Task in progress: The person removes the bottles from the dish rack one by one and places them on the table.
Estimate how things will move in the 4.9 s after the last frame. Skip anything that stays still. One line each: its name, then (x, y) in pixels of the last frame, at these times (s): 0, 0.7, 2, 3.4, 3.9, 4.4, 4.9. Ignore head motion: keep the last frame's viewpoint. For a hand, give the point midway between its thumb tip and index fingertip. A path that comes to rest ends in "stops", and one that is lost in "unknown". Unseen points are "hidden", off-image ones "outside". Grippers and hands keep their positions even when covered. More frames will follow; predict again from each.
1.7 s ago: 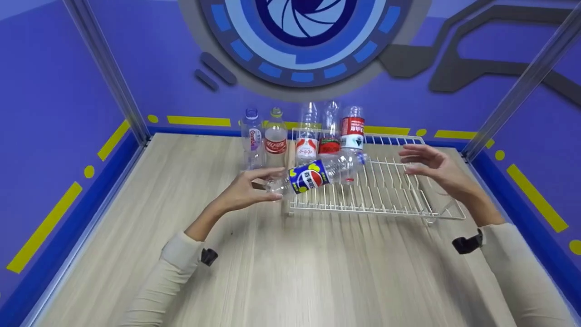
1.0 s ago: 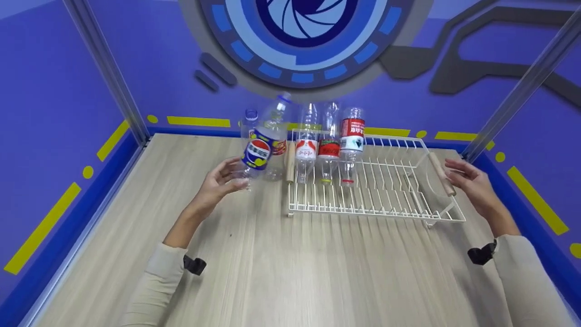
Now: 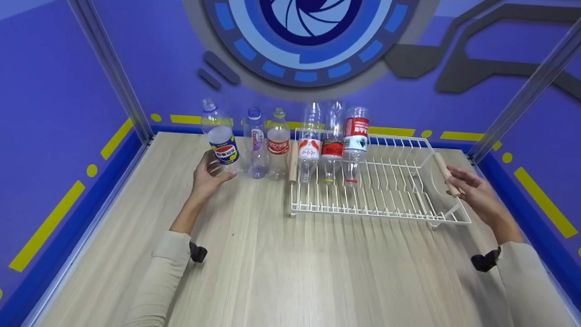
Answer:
clear Pepsi bottle with blue label: (222, 142) (229, 149) stops
left hand: (231, 164) (232, 168) (231, 167) (299, 184) stops
right hand: (448, 177) (448, 177) (450, 179) (452, 179) (451, 179) (458, 160) (408, 155)

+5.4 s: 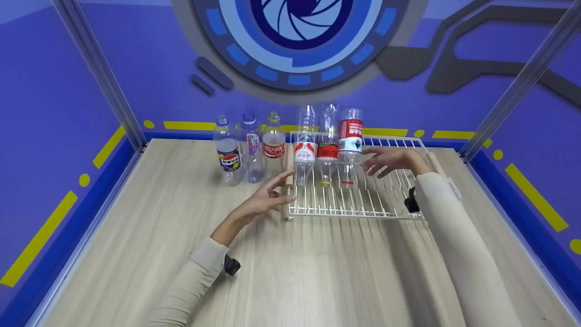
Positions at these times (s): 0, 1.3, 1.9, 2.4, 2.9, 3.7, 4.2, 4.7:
Nongfu Spring bottle with red and white label: (350, 146) (354, 144) (363, 142) (376, 135) (380, 125) (342, 171) (333, 182) (329, 186)
left hand: (296, 187) (297, 187) (297, 187) (297, 187) (296, 187) (296, 182) (308, 183) (307, 192)
right hand: (365, 163) (362, 152) (376, 151) (394, 142) (404, 138) (370, 172) (361, 183) (359, 186)

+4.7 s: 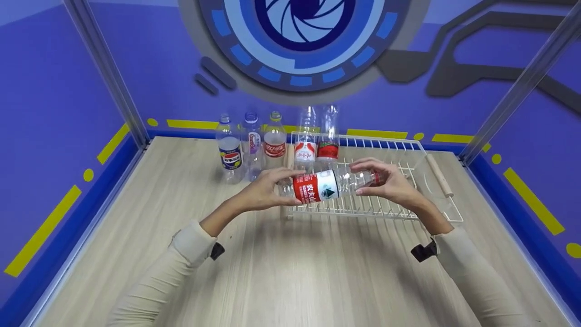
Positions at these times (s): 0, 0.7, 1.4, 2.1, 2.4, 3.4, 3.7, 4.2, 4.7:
Nongfu Spring bottle with red and white label: (328, 184) (326, 182) (307, 180) (252, 152) (228, 138) (197, 152) (203, 156) stops
left hand: (306, 191) (304, 190) (287, 188) (237, 170) (218, 161) (206, 171) (209, 174) (211, 174) (203, 184)
right hand: (357, 186) (358, 185) (369, 181) (394, 173) (407, 170) (436, 166) (439, 168) stops

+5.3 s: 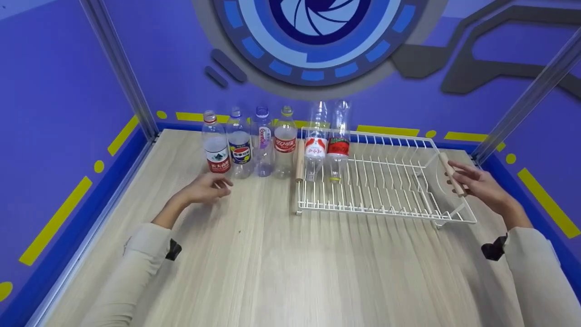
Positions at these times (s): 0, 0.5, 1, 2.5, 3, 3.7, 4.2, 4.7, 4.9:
clear bottle with red-black label and yellow neck ring: (339, 142) (339, 142) (339, 142) (339, 142) (339, 142) (338, 141) (342, 139) (353, 138) (356, 136)
left hand: (234, 193) (277, 196) (301, 185) (307, 189) stops
right hand: (453, 172) (453, 174) (459, 175) (359, 160) (348, 156) (341, 159) (354, 152) (367, 149) (374, 145)

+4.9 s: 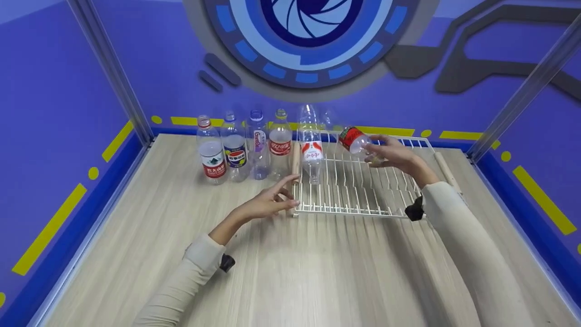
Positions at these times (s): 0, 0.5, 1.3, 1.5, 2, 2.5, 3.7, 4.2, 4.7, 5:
clear bottle with red-black label and yellow neck ring: (350, 137) (361, 133) (361, 129) (350, 145) (327, 174) (321, 189) (309, 196) (278, 187) (248, 159) (220, 137)
left hand: (301, 192) (301, 192) (302, 192) (302, 192) (284, 182) (285, 191) (282, 202) (255, 198) (228, 179) (208, 165)
right hand: (369, 146) (382, 142) (390, 143) (380, 154) (361, 176) (356, 188) (360, 194) (404, 179) (452, 164) (465, 165)

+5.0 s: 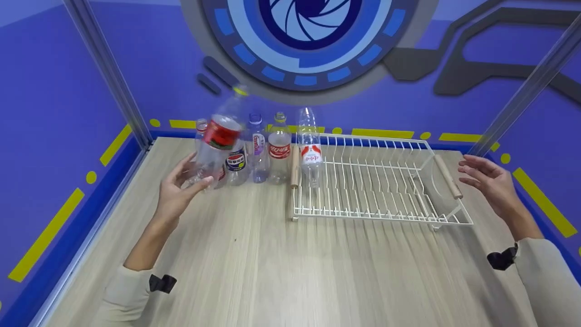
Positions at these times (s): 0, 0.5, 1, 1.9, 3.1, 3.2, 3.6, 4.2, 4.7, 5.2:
clear bottle with red-black label and yellow neck ring: (219, 141) (168, 144) (176, 155) (178, 157) (182, 155) stops
left hand: (207, 168) (195, 168) (189, 174) (189, 180) (193, 177) (192, 177) (187, 185) (243, 200) (297, 181) (301, 174)
right hand: (465, 168) (454, 181) stops

